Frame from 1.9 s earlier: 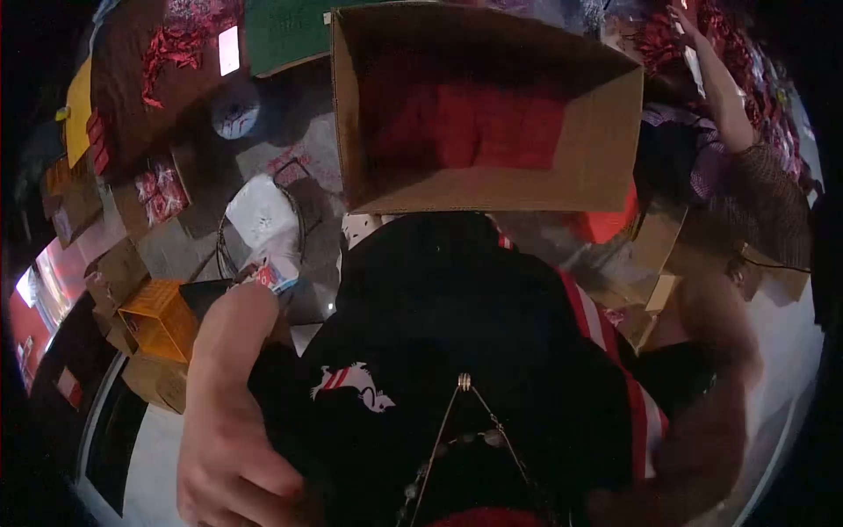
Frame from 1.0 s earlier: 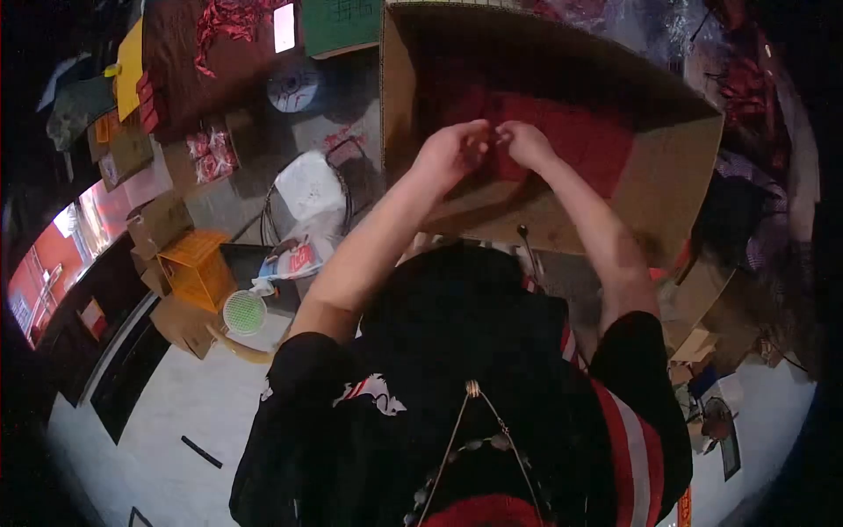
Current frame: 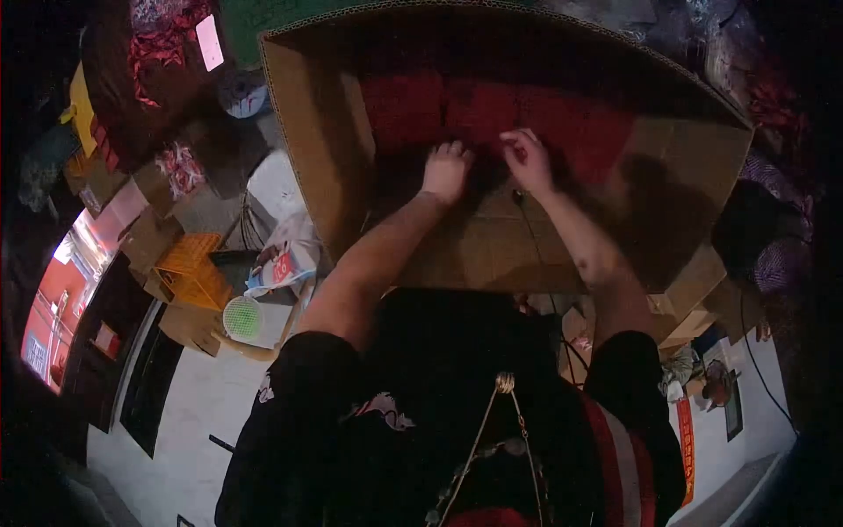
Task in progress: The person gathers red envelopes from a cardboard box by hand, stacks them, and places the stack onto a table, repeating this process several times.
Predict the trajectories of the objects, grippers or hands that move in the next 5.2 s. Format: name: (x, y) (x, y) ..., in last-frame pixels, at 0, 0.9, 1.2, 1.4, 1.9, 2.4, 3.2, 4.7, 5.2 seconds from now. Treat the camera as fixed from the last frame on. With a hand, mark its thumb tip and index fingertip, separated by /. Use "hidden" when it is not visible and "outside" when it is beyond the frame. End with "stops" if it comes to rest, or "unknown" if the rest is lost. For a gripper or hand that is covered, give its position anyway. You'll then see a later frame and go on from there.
left hand: (462, 167)/(465, 154) (468, 156)/(477, 138) (471, 165)/(479, 145) (476, 151)/(479, 134) (475, 150)/(479, 132) (476, 142)/(476, 115) (472, 153)/(476, 131) (474, 163)/(481, 143) (473, 162)/(479, 144)
right hand: (506, 149)/(502, 137) (508, 150)/(505, 143) (499, 133)/(501, 119) (503, 142)/(504, 131) (500, 136)/(502, 127) (501, 128)/(507, 125) (493, 135)/(494, 114) (500, 111)/(496, 83) (496, 101)/(506, 79)

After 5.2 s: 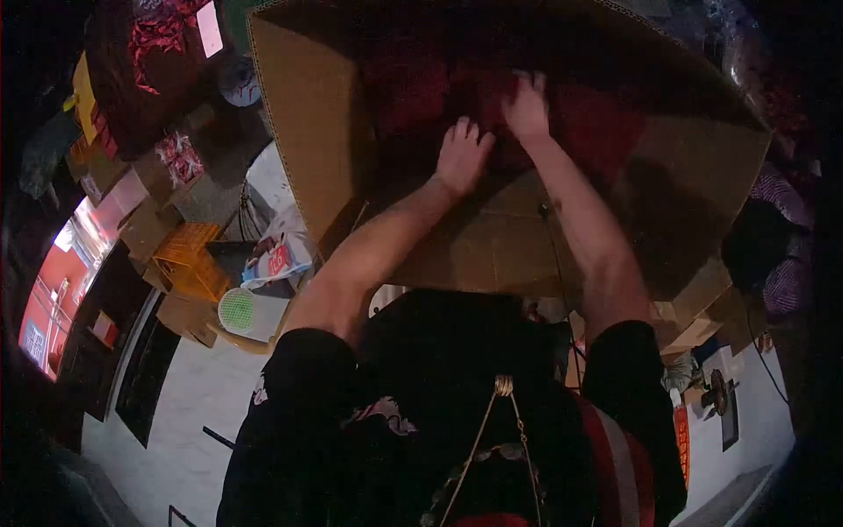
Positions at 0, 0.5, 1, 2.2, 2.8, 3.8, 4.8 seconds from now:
stack of red envelopes: (474, 129) (477, 133) (488, 142) (489, 193) (275, 389) (194, 340) (86, 180)
left hand: (478, 155)/(486, 136) (475, 151)/(484, 128) (490, 171)/(484, 132) (454, 185)/(453, 147) (251, 383)/(236, 351) (201, 338)/(186, 304) (91, 182)/(98, 173)
right hand: (505, 90)/(516, 68) (529, 102)/(530, 94) (591, 138)/(593, 120) (642, 155)/(647, 113) (292, 345)/(258, 312) (195, 345)/(178, 303) (85, 172)/(92, 146)

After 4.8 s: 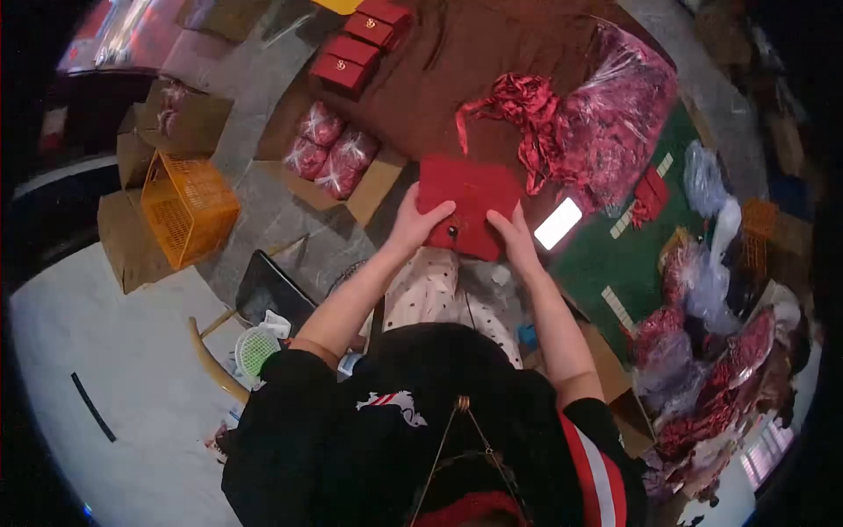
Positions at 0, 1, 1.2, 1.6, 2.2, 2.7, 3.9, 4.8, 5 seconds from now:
stack of red envelopes: (468, 206) (430, 43) (428, 44) (420, 43) stops
left hand: (451, 202)/(436, 181) (377, 326)/(377, 317) (364, 288)/(364, 287) (363, 286)/(365, 287) (434, 297)/(433, 300) (551, 432)/(557, 427) (552, 387)/(550, 379) (550, 395)/(551, 389) (555, 392)/(557, 381)
right hand: (489, 212)/(501, 187) (441, 54)/(449, 55) (437, 54)/(447, 57) (446, 97)/(453, 101) (525, 382)/(524, 373) (567, 468)/(570, 459) (581, 383)/(592, 375) stops

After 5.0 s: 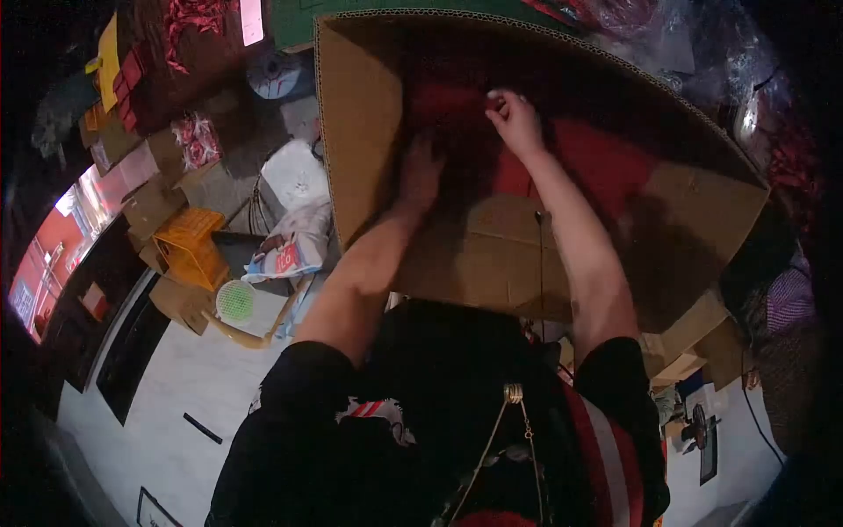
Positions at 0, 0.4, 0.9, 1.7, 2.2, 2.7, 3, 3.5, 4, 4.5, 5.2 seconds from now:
stack of red envelopes: hidden hidden hidden (459, 195) (455, 178) (453, 183) (453, 178) (453, 177) (451, 175) stops
left hand: (439, 157)/(433, 138) (446, 166)/(442, 155) (442, 165)/(431, 144) (438, 191)/(441, 186) (440, 169)/(430, 153) (439, 173)/(434, 161) (433, 177)/(428, 159) stops
right hand: (489, 113)/(493, 95) (485, 135)/(482, 126) (487, 138)/(487, 128) (468, 188)/(462, 182) (474, 159)/(476, 148) (468, 168)/(467, 159) (470, 156)/(472, 147) (472, 157)/(473, 144) (463, 156)/(468, 142) (472, 142)/(475, 128) (463, 136)/(469, 117)

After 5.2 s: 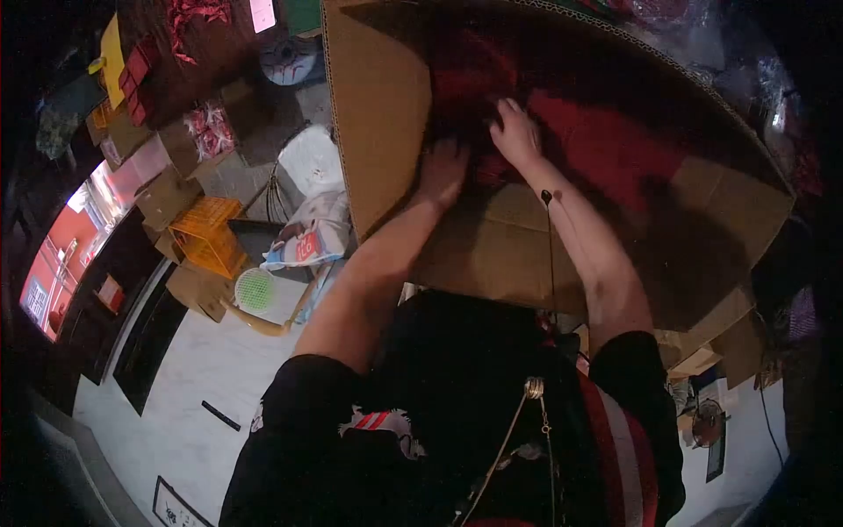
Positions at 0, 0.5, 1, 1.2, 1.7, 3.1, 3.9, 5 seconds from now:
stack of red envelopes: (482, 158) (482, 158) (484, 161) (487, 152) (334, 308) (257, 330) (136, 149) (147, 93)
left hand: (460, 160)/(459, 141) (459, 163)/(462, 147) (460, 167)/(469, 151) (466, 178)/(461, 148) (320, 329)/(232, 256) (229, 318)/(211, 287) (128, 164)/(140, 161) (227, 190)/(231, 185)
right hand: (493, 122)/(498, 102) (501, 132)/(501, 112) (501, 137)/(496, 133) (540, 127)/(527, 118) (365, 309)/(429, 220) (244, 318)/(235, 289) (138, 155)/(141, 137) (145, 95)/(157, 78)

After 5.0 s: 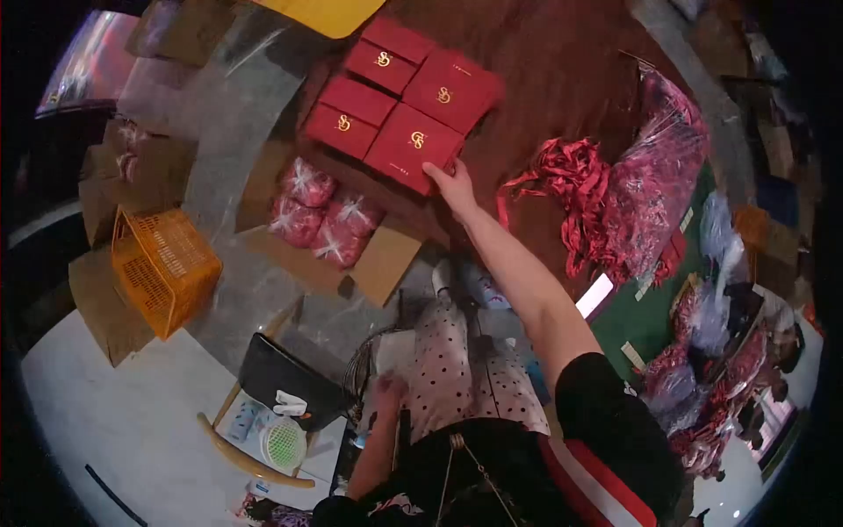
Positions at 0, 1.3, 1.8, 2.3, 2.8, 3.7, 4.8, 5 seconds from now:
left hand: (389, 380)/(394, 375) (455, 384)/(453, 385) (589, 491)/(592, 486) (596, 487)/(602, 479) (604, 444)/(607, 437) (604, 419)/(606, 412) stops
right hand: (428, 164)/(445, 157) (561, 429)/(565, 421) (590, 499)/(591, 496) (605, 465)/(610, 460) (609, 405)/(612, 401) (609, 396)/(613, 391) (602, 402)/(602, 396) (602, 415)/(598, 413)

